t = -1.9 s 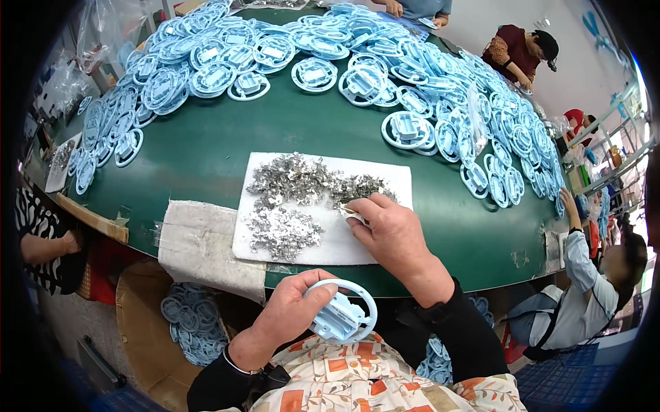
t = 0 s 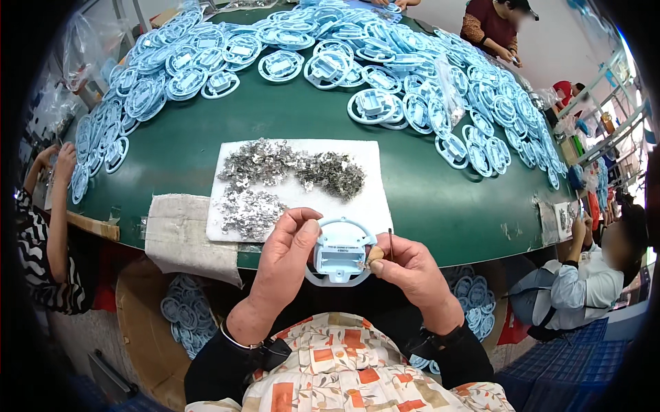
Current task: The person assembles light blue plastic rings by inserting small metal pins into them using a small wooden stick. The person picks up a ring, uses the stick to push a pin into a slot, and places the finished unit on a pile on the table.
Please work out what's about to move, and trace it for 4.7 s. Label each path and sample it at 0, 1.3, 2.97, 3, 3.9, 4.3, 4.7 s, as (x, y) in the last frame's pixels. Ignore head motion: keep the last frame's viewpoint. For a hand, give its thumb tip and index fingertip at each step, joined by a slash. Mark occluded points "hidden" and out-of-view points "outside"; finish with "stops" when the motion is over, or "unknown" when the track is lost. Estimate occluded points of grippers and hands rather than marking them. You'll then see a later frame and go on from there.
thin stick tool: (391, 245) (374, 232) hidden hidden hidden hidden hidden
left hand: (315, 228)/(320, 217) (352, 253)/(337, 228) (344, 247)/(334, 227) stops
right hand: (372, 263)/(371, 263) (373, 239)/(376, 233) (387, 254)/(371, 232) (386, 253)/(371, 231) (382, 252)/(366, 235) (385, 253)/(368, 234) (387, 257)/(370, 235)

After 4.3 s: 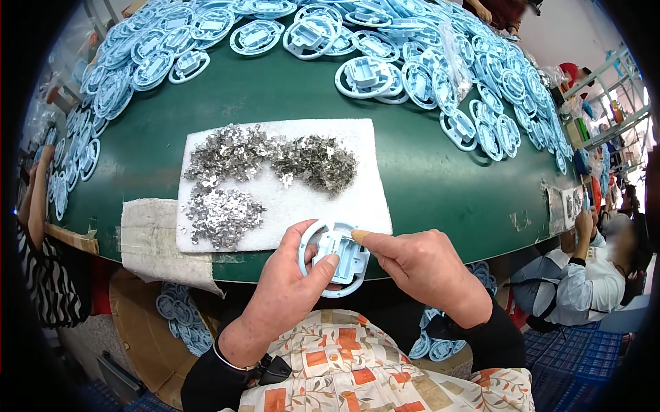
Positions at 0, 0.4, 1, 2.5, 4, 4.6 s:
light blue plastic ring: (334, 257) (333, 257) (333, 257) (296, 243) (309, 275) (316, 315)
thin stick tool: hidden hidden hidden (335, 234) hidden (328, 204)
left hand: (332, 257)/(319, 226) (333, 256)/(322, 225) (328, 253)/(319, 221) (304, 241)/(302, 202) (276, 233)/(287, 211) (310, 287)/(320, 288)
right hand: (381, 256)/(361, 236) (384, 260)/(364, 236) (385, 250)/(373, 228) (336, 281)/(320, 249) (360, 267)/(350, 255) (325, 213)/(321, 200)

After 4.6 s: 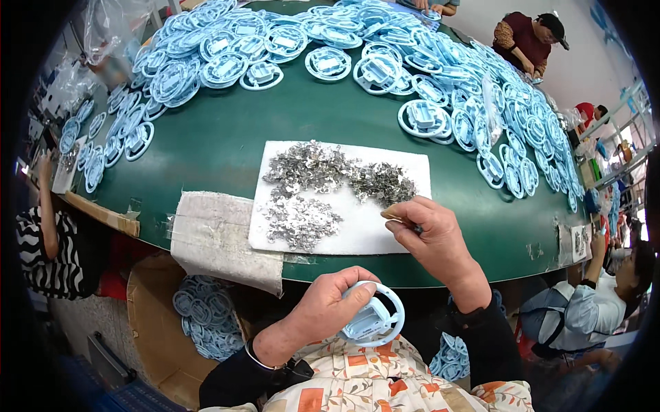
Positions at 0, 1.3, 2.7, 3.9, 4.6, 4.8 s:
light blue plastic ring: (371, 314) (371, 297) (368, 270) (371, 270) stops
thin stick tool: (396, 219) (391, 211) (387, 252) hidden hidden hidden
small metal pin: hidden (364, 231) (379, 252) hidden hidden hidden
left hand: (371, 289)/(376, 292) (353, 245)/(365, 241) (356, 238)/(361, 232) stops
right hand: (392, 226)/(390, 215) (370, 228)/(366, 227) (387, 257)/(389, 252) (406, 270)/(390, 252) (409, 263)/(399, 257) (409, 260)/(406, 258)

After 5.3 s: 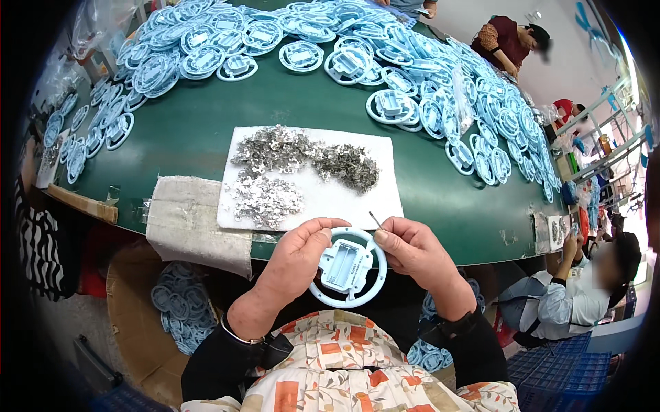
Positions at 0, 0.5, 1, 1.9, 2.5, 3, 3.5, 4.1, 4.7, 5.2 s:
light blue plastic ring: (348, 267) (342, 259) (332, 256) (334, 280) (343, 273) (345, 265) (338, 255) (340, 256) (355, 270) (335, 259)
thin stick tool: (376, 221) (398, 214) (373, 218) (336, 185) (371, 202) (365, 224) (360, 244) (384, 235) (409, 225) (385, 228)
small metal pin: hidden hidden hidden hidden (354, 222) (370, 224) (351, 239) hidden hidden hidden
left hand: (328, 233)/(346, 228) (344, 240)/(362, 227) (334, 245)/(367, 238) (320, 268)/(339, 242) (349, 228)/(351, 232) (342, 227)/(349, 223) (329, 219)/(334, 216) (329, 223)/(340, 221) (347, 249)/(359, 231) (329, 240)/(361, 245)
right hand: (378, 232)/(376, 245) (390, 227)/(387, 239) (354, 245)/(360, 225) (338, 189)/(338, 182) (362, 222)/(361, 219) (373, 228)/(373, 228) (358, 244)/(363, 238) (375, 234)/(377, 220) (382, 233)/(368, 242) (354, 247)/(352, 235)

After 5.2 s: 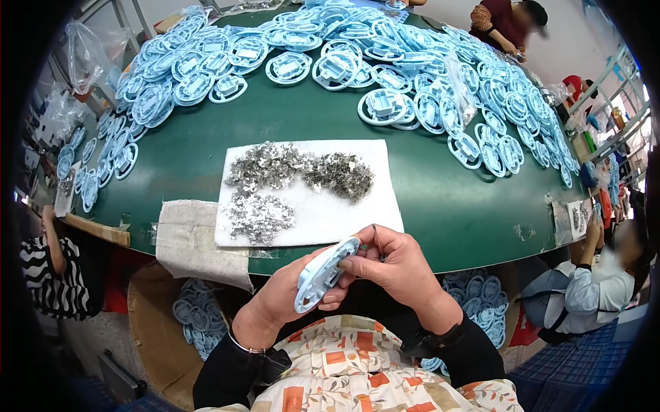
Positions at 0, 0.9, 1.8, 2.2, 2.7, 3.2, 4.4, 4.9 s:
light blue plastic ring: (382, 106) (382, 106) (382, 106) (388, 107) (434, 146) (405, 257) (326, 301) (336, 296)
thin stick tool: (376, 239) (369, 263) (381, 260) (385, 264) (444, 220) (463, 247) (300, 202) hidden
left hand: (319, 254)/(354, 257) (134, 273)/(130, 264) (276, 127)/(267, 127) (384, 132)/(383, 84) (406, 180)/(464, 115) (372, 233)/(374, 204) (326, 271)/(335, 281) (327, 243)/(343, 246)
right hand: (343, 261)/(342, 248) (368, 273)/(371, 252) (384, 262)/(386, 239) (387, 259)/(392, 243) (440, 225)/(439, 211) (437, 249)/(419, 246) (311, 201)/(308, 194) (342, 246)/(340, 239)

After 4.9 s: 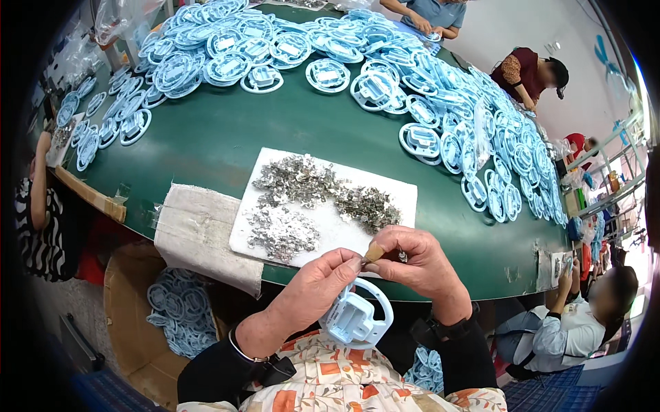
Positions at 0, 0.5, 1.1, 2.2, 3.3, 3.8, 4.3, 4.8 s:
light blue plastic ring: (357, 313) (371, 299) (372, 303) (371, 289) (368, 289) (368, 289) (370, 290) (393, 297)
thin stick tool: hidden hidden (397, 264) (394, 278) hidden hidden hidden (409, 259)
small metal pin: (364, 262) (377, 263) (380, 264) (383, 273) hidden hidden hidden hidden
left hand: (356, 261)/(367, 266) (373, 274)/(369, 268) (374, 264)/(376, 269) (369, 261)/(366, 258) (357, 265)/(362, 257) (359, 265)/(364, 258) (359, 265)/(364, 258) (374, 275)/(384, 256)
right hand: (371, 266)/(370, 259) (382, 264)/(384, 260) (390, 267)/(392, 261) (390, 280)/(393, 273) (398, 290)/(388, 273) (400, 292)/(388, 277) (403, 290)/(393, 281) (408, 270)/(394, 270)

